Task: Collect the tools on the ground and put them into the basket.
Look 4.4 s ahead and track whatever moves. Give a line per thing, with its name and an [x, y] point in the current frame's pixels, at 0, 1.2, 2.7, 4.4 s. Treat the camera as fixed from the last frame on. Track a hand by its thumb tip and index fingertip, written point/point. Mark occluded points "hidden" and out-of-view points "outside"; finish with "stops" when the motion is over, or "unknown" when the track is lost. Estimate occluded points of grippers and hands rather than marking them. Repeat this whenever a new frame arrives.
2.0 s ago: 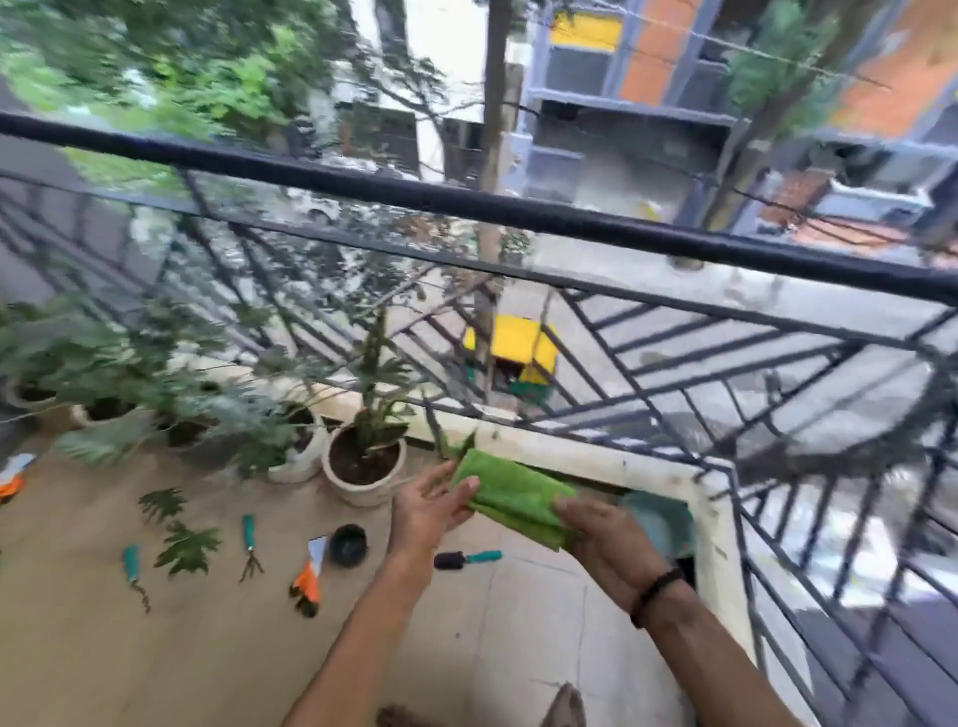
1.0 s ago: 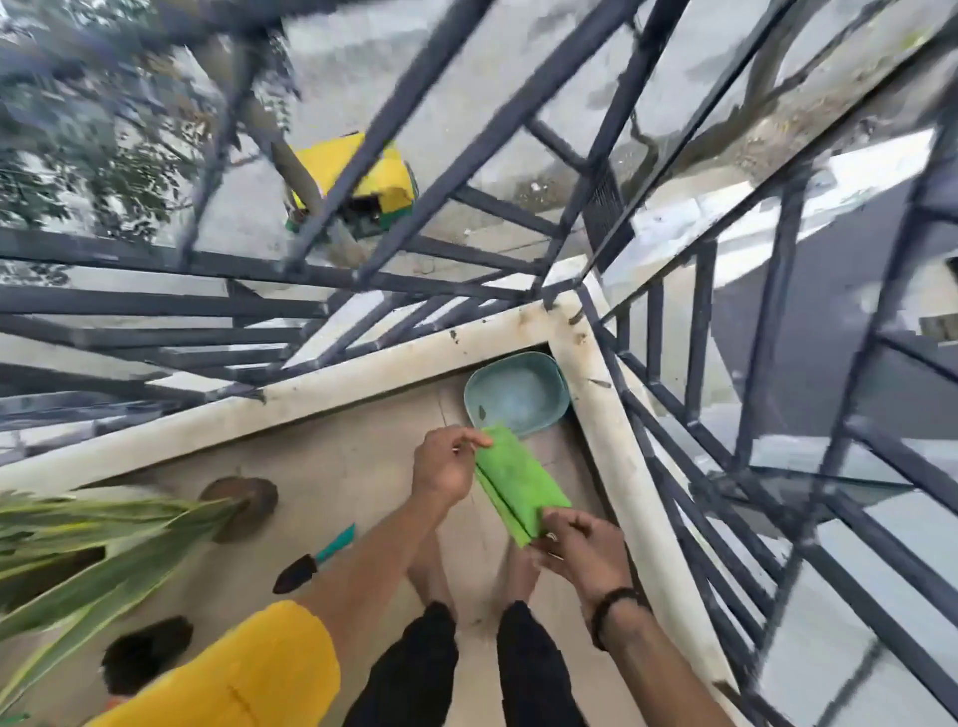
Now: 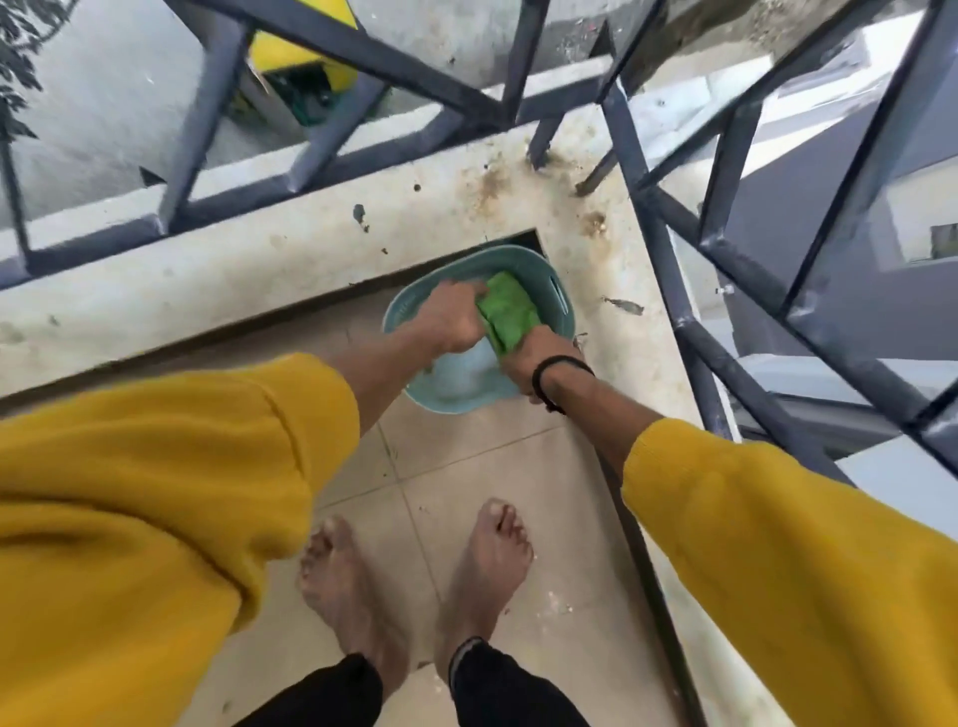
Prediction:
right hand: [508, 360]/[520, 369] outside unknown

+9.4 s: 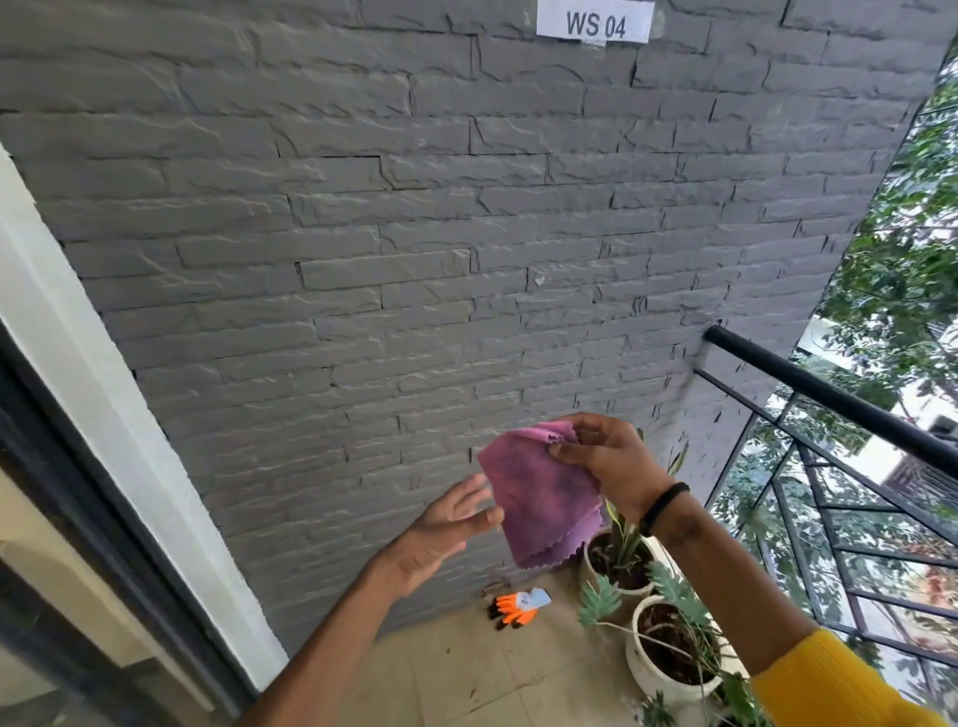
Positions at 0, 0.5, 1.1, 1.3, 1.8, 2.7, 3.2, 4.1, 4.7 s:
pink-purple cloth: [539, 492] [583, 569] [763, 675] outside outside hidden hidden hidden hidden
left hand: [505, 518]/[493, 479] [572, 560]/[568, 543] [718, 633]/[731, 638] [802, 699]/[828, 715] outside unknown
right hand: [552, 451]/[546, 433] [606, 568]/[601, 562] [852, 711]/[845, 689] outside unknown

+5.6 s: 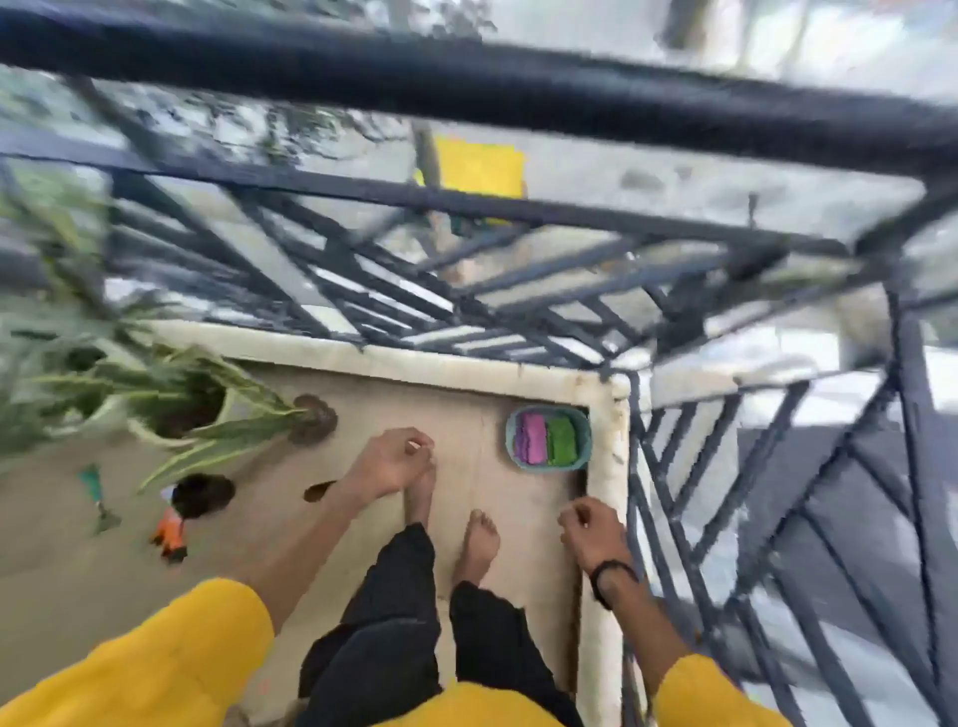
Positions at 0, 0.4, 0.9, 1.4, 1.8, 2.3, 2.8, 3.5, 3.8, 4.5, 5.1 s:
left hand: [424, 448]/[432, 452] [214, 642]/[211, 637] outside outside outside outside outside outside outside outside outside
right hand: [567, 517]/[569, 537] [422, 520]/[437, 529] [167, 689]/[173, 699] outside outside outside outside outside outside outside outside

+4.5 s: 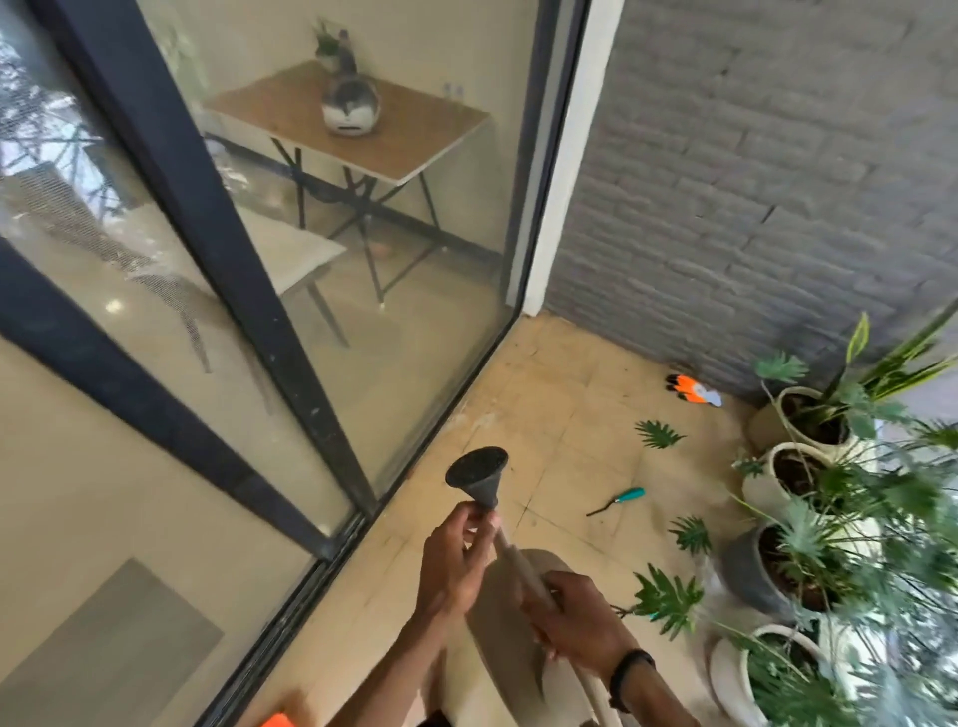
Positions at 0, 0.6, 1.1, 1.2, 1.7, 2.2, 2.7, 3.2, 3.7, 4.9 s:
grey watering can: [527, 630] [604, 471] [640, 366] [640, 347] [613, 248] [579, 277] [559, 290] [554, 289] [555, 286] [572, 211]
left hand: [494, 508]/[495, 513] [543, 422]/[549, 426] [594, 359]/[590, 367] [602, 345]/[595, 349] [589, 271]/[590, 271] [565, 283]/[568, 287] [562, 296]/[554, 297] [558, 294]/[551, 296] [552, 287]/[545, 289] [524, 293]/[519, 294]
right hand: [526, 599]/[535, 615] [611, 444]/[610, 442] [660, 329]/[655, 326] [660, 308]/[654, 307] [624, 241]/[615, 245] [584, 284]/[577, 287] [565, 297]/[556, 300] [558, 298]/[549, 298] [559, 297]/[551, 293] [536, 259]/[536, 262]

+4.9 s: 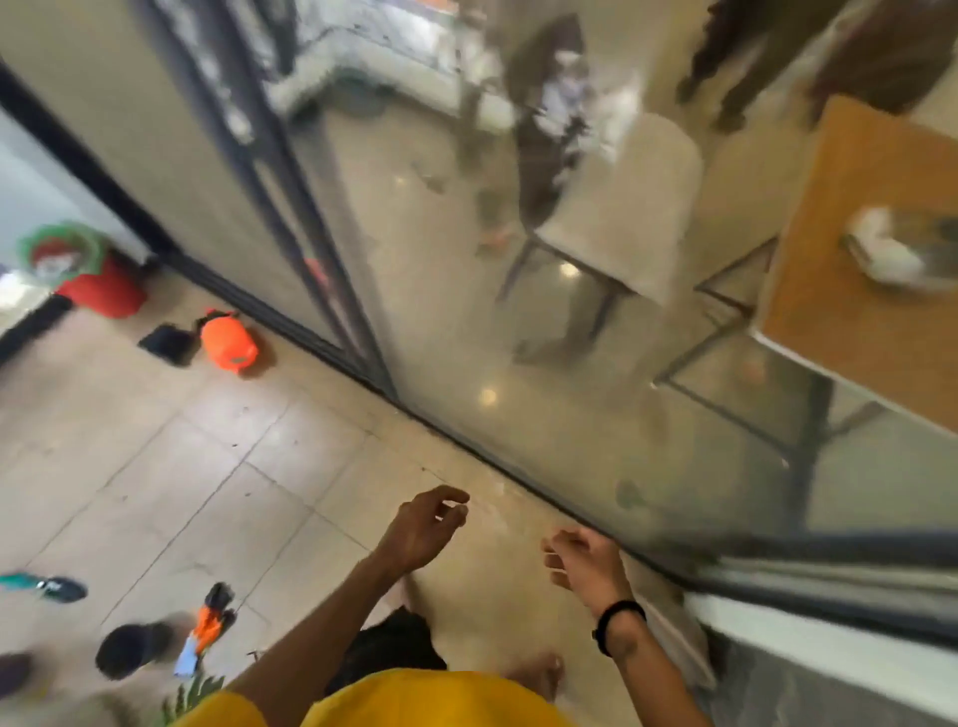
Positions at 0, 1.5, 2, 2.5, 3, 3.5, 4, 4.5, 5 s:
orange pump spray bottle: [228, 342] [228, 342] [228, 342] [228, 338] [214, 325] [130, 286] [75, 287] [77, 400] [319, 597]
left hand: [464, 507]/[470, 500] [30, 275]/[45, 279] [164, 330]/[172, 334] [185, 330]/[194, 330] [163, 326]/[171, 324] [81, 294]/[95, 295] [50, 271]/[68, 287] unknown
right hand: [552, 538]/[548, 538] [70, 269]/[65, 270] [173, 317]/[175, 325] [182, 318]/[193, 321] [167, 302]/[190, 317] [92, 263]/[109, 282] outside outside/[10, 419] [204, 631]/[223, 670]

